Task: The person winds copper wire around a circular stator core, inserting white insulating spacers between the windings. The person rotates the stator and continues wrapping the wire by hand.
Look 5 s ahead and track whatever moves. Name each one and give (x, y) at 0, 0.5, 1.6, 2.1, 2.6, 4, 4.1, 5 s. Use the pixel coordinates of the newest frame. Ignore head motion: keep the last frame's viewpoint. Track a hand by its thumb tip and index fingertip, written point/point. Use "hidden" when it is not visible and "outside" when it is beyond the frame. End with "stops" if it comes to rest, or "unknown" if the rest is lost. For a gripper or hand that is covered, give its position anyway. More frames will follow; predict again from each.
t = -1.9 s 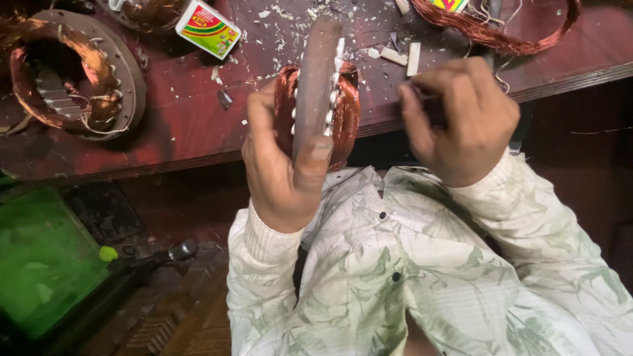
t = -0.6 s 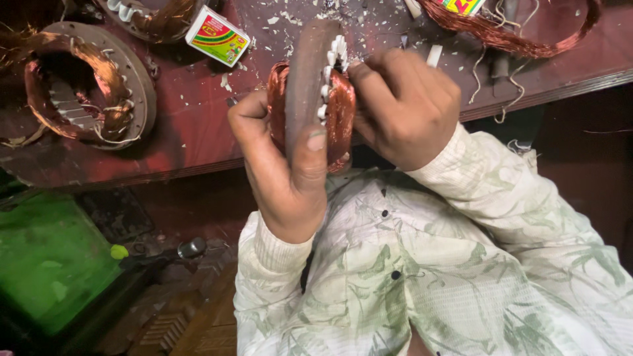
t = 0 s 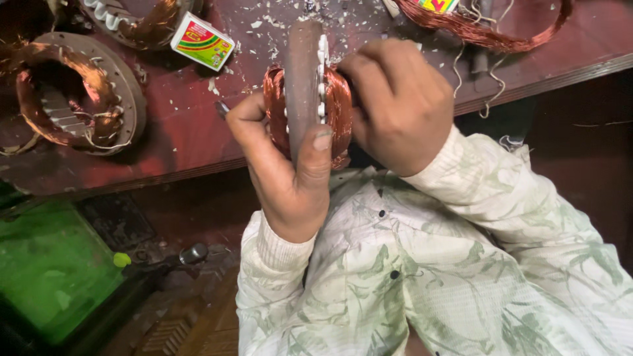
stator core with reddish copper coils and white slot insulation: (307, 99) (311, 101) (332, 92) (330, 83) (337, 91) (315, 87) (318, 89) (316, 80)
left hand: (323, 138)/(279, 109) (322, 148)/(286, 110) (312, 71)/(299, 51) (303, 80)/(292, 24) (295, 87)/(291, 21) (316, 87)/(293, 10) (317, 81)/(295, 4) (331, 88)/outside
right hand: (343, 92)/(348, 64) (334, 113)/(331, 82) (344, 97)/(353, 76) (351, 81)/(356, 60) (334, 99)/(337, 68) (352, 78)/(353, 29) (357, 76)/(355, 30) (356, 77)/(349, 39)

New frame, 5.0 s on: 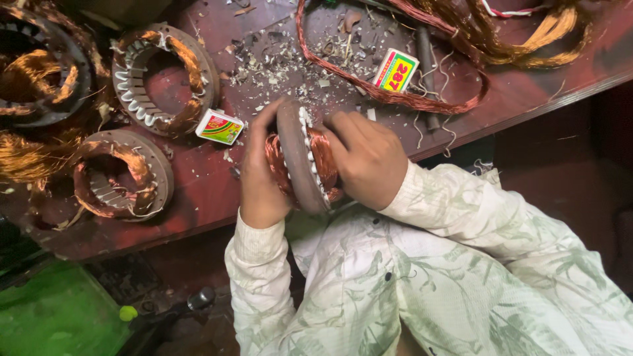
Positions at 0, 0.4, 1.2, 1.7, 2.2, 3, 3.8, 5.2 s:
stator core with reddish copper coils and white slot insulation: (302, 158) (301, 156) (298, 164) (286, 162) (286, 147) (286, 144) (318, 152) (319, 161)
left hand: (314, 161)/(280, 101) (320, 170)/(281, 102) (301, 199)/(229, 159) (273, 174)/(236, 129) (287, 152)/(249, 109) (281, 145)/(242, 107) (260, 159)/(260, 128) (301, 147)/(291, 140)
right hand: (331, 154)/(322, 129) (319, 158)/(318, 136) (339, 204)/(331, 185) (353, 185)/(342, 171) (317, 166)/(315, 132) (323, 147)/(334, 134) (342, 145)/(339, 119) (327, 162)/(331, 142)

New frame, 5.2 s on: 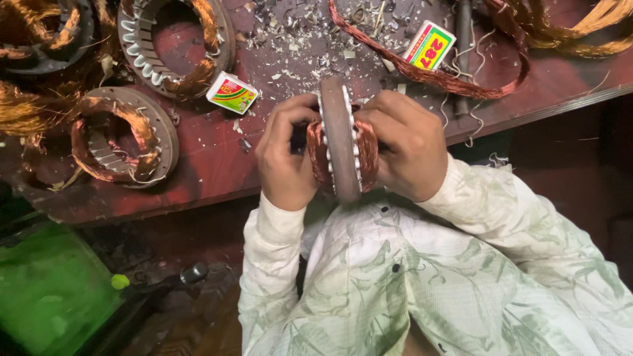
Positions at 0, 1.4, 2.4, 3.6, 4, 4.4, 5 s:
stator core with reddish copper coils and white slot insulation: (340, 140) (328, 141) (326, 134) (322, 141) (323, 142) (327, 139) (322, 145)
left hand: (322, 124)/(312, 115) (342, 125)/(317, 78) (343, 116)/(317, 70) (316, 121)/(305, 106) (322, 123)/(310, 115) (312, 116)/(302, 118) (322, 125)/(304, 125)
right hand: (349, 142)/(356, 120) (355, 119)/(353, 95) (349, 124)/(351, 102) (362, 144)/(356, 118) (361, 158)/(359, 137) (370, 122)/(349, 101) (370, 144)/(364, 132)

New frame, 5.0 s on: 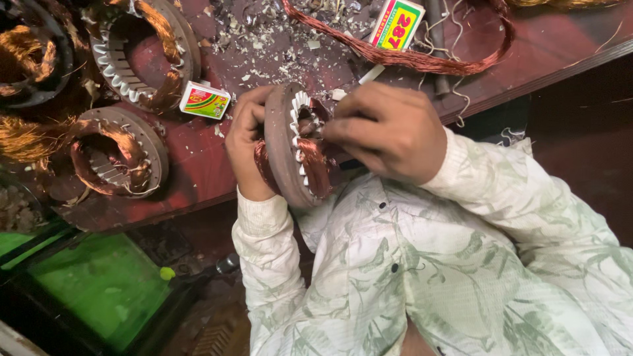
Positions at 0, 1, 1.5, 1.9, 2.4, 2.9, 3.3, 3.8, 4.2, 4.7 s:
stator core with reddish copper coils and white slot insulation: (294, 145) (295, 140) (291, 141) (294, 140) (298, 138) (298, 140) (341, 124) (355, 121) (355, 121) (363, 131)
left hand: (298, 123)/(278, 125) (298, 118)/(281, 112) (290, 114)/(271, 103) (300, 115)/(276, 97) (299, 114)/(292, 101) (300, 114)/(289, 105) (312, 125)/(289, 110) (318, 113)/(293, 136) (317, 111)/(293, 143) (324, 122)/(293, 132)
right hand: (340, 140)/(328, 130) (345, 137)/(327, 126) (334, 137)/(315, 127) (338, 136)/(313, 124) (321, 148)/(314, 126) (323, 136)/(313, 110) (359, 111)/(350, 86) (366, 109)/(354, 70) (350, 107)/(346, 71) (368, 97)/(363, 82)

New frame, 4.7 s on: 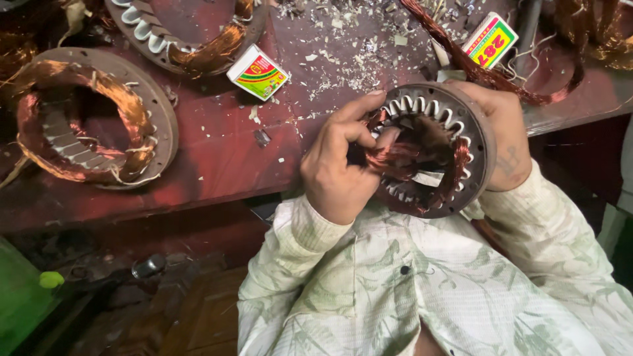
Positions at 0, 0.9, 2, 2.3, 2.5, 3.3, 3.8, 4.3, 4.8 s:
stator core with reddish copper coils and white slot insulation: (429, 149) (423, 153) (418, 164) (414, 171) (414, 171) (416, 165) (404, 150) (349, 165) (328, 155)
left hand: (395, 132)/(364, 135) (389, 135)/(358, 143) (371, 134)/(367, 134) (384, 141)/(365, 144) (379, 138)/(365, 145) (375, 135)/(370, 126) (360, 133)/(372, 115) (350, 183)/(362, 143) (320, 157)/(305, 130)
right hand: (435, 116)/(421, 99) (417, 134)/(415, 104) (408, 160)/(413, 111) (401, 164)/(413, 121) (398, 163)/(409, 122) (409, 177)/(409, 111) (469, 166)/(432, 141) (367, 241)/(384, 174) (360, 226)/(377, 155)

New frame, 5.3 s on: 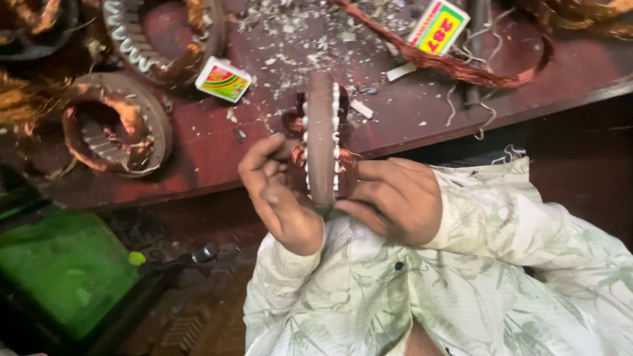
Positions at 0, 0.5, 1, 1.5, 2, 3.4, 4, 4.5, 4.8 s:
stator core with reddish copper coils and white slot insulation: (320, 140) (315, 121) (332, 124) (332, 125) (329, 119) (340, 119) (337, 120) (337, 123) (333, 120)
left hand: (278, 183)/(274, 141) (269, 178)/(283, 123) (301, 176)/(296, 112) (295, 169)/(297, 115) (295, 172)/(292, 116) (322, 176)/(315, 115) (323, 174)/(316, 113) (326, 178)/(315, 115) (314, 173)/(316, 111)
right hand: (336, 205)/(354, 188) (365, 182)/(340, 155) (366, 156)/(357, 137) (371, 154)/(362, 142) (349, 155)/(355, 133) (353, 141)/(355, 116) (346, 138)/(345, 110) (356, 148)/(351, 116) (353, 154)/(354, 119)

